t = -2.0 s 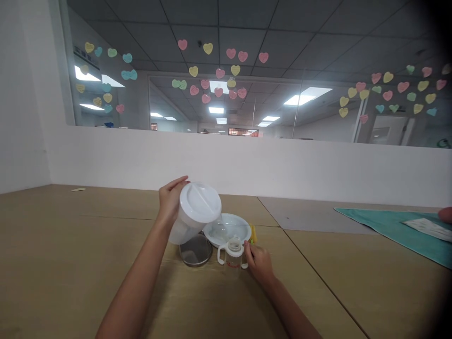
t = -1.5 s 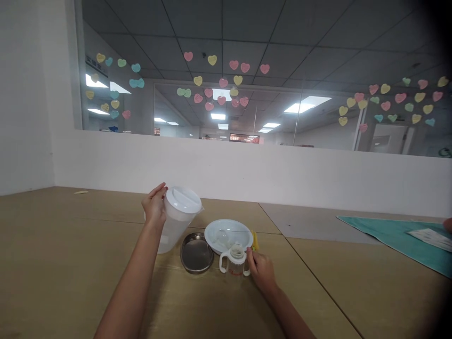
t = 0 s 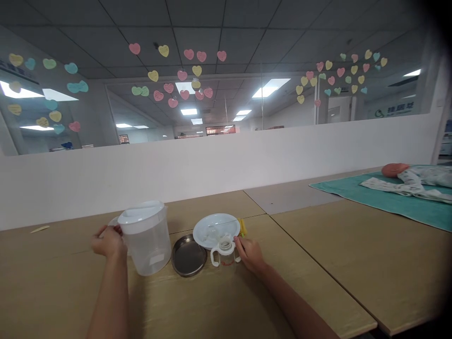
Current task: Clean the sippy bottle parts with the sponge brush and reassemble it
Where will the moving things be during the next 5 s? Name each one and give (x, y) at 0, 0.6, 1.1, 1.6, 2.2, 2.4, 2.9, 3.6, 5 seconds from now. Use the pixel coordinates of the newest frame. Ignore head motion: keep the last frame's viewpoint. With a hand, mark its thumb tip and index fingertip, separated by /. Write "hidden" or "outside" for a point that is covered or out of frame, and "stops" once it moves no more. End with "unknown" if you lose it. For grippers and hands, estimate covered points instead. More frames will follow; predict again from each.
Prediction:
yellow sponge brush with green handle: (243, 229) (243, 229) (243, 229) (243, 235) (253, 223) (247, 211) (238, 217) (226, 233) (229, 225)
left hand: (116, 227)/(107, 227) (206, 217)/(207, 216) (218, 237)/(213, 245) (217, 238)/(216, 236) (211, 211)/(208, 212) (212, 208)/(213, 210) (214, 209)/(215, 210) (206, 205)/(208, 205) (198, 219)/(207, 218)
right hand: (236, 238)/(236, 250) (243, 232)/(243, 241) (244, 245)/(248, 246) (244, 245)/(248, 247) (258, 230)/(258, 230) (256, 225)/(255, 218) (251, 230)/(249, 222) (249, 236)/(238, 233) (247, 236)/(240, 226)

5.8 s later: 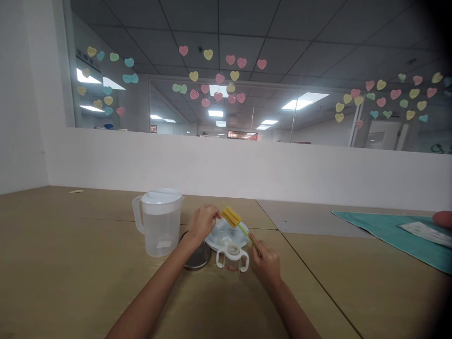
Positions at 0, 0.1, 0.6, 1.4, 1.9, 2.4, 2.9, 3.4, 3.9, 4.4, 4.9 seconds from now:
flexible straw with white weighted ball: (218, 222) (219, 222) (213, 222) (215, 222) (205, 226) (193, 238) (182, 248) stops
clear dome bottle cap: hidden hidden hidden hidden hidden hidden hidden hidden (224, 230) (231, 208) (233, 216)
left hand: (213, 216)/(221, 220) (213, 217)/(221, 220) (209, 214)/(214, 214) (215, 212)/(214, 212) (208, 215)/(205, 217) unknown
right hand: (255, 245)/(249, 232) (255, 245)/(249, 232) (254, 246)/(248, 234) (254, 245)/(248, 234) (254, 246)/(246, 234) (255, 245)/(248, 234) (258, 243)/(255, 237) (260, 244)/(255, 240) (260, 245)/(257, 241) (255, 242)/(251, 236) (254, 246)/(251, 241)

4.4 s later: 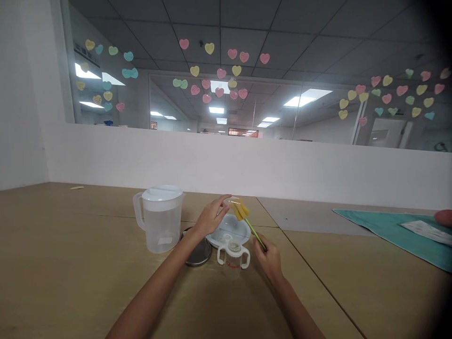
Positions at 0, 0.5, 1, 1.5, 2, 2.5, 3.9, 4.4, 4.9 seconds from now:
yellow sponge brush with green handle: (249, 224) (247, 229) (238, 230) (243, 227) (243, 227) (244, 227) (246, 225) stops
clear dome bottle cap: (232, 205) (235, 213) (209, 208) (197, 234) hidden hidden hidden hidden (198, 236)
clear silicone nipple: hidden hidden hidden hidden hidden (220, 232) hidden (195, 249) (195, 249)
white screw collar ring: (227, 238) (227, 238) (227, 238) (227, 238) (227, 238) (227, 238) (227, 238) (227, 238) (227, 228)
left hand: (229, 207)/(232, 197) (231, 206)/(234, 206) (212, 211)/(211, 202) (193, 239)/(202, 232) (201, 227)/(205, 223) (220, 236)/(222, 235) unknown

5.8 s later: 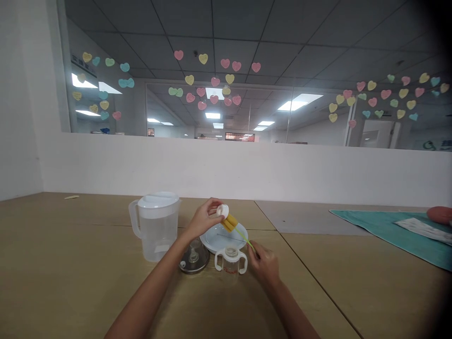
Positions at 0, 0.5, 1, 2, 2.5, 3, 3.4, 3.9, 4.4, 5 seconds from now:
yellow sponge brush with green handle: (239, 234) (241, 232) (242, 230) (258, 225) (237, 240) (238, 236) (245, 235) (251, 245) (252, 249) (251, 250)
clear sippy bottle with white handles: (231, 261) (231, 261) (231, 261) (227, 230) (210, 222) (215, 222) (209, 217) (225, 228) (231, 269) (230, 260)
white screw collar ring: (223, 211) (185, 245) (195, 257) stops
left hand: (225, 216)/(223, 205) (193, 244)/(195, 234) (203, 249)/(199, 243) (233, 232)/(230, 214) (217, 225)/(226, 222) (220, 226)/(231, 220) (210, 221)/(224, 217) (230, 224)/(224, 202) (235, 273)/(246, 242) (236, 270)/(241, 236)
right hand: (251, 246)/(248, 243) (252, 246)/(250, 244) (253, 246)/(250, 244) (263, 245)/(262, 240) (254, 251)/(252, 250) (256, 248)/(254, 248) (263, 245)/(262, 248) (261, 253)/(262, 260) (254, 260)/(257, 269) (253, 247)/(249, 239)

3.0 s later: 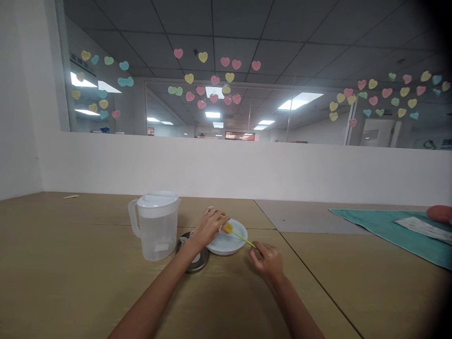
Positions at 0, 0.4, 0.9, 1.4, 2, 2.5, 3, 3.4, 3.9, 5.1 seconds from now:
yellow sponge brush with green handle: (237, 234) (243, 234) (250, 244) (250, 248) stops
clear sippy bottle with white handles: (214, 221) (208, 216) (224, 227) (230, 267) (228, 259) stops
flexible straw with white weighted ball: (182, 261) (182, 261) (182, 261) (182, 261) (182, 261) (182, 261) (184, 255) (186, 251) (218, 231) (216, 234)
thin wire straw brush: hidden hidden hidden hidden hidden (230, 240) (232, 240) (230, 239) (233, 240) (244, 229)
left hand: (219, 225)/(230, 219) (209, 220)/(223, 215) (228, 223)/(223, 201) (234, 272)/(244, 241) (234, 268)/(240, 235) (198, 231)/(196, 236) unknown
right hand: (255, 246)/(253, 247) (262, 244)/(261, 246) (260, 252)/(261, 258) (253, 258)/(256, 267) (252, 246)/(248, 238) (248, 245)/(243, 246) (247, 248)/(241, 244) (246, 250)/(239, 241) (244, 248)/(238, 244) (268, 229)/(265, 230)

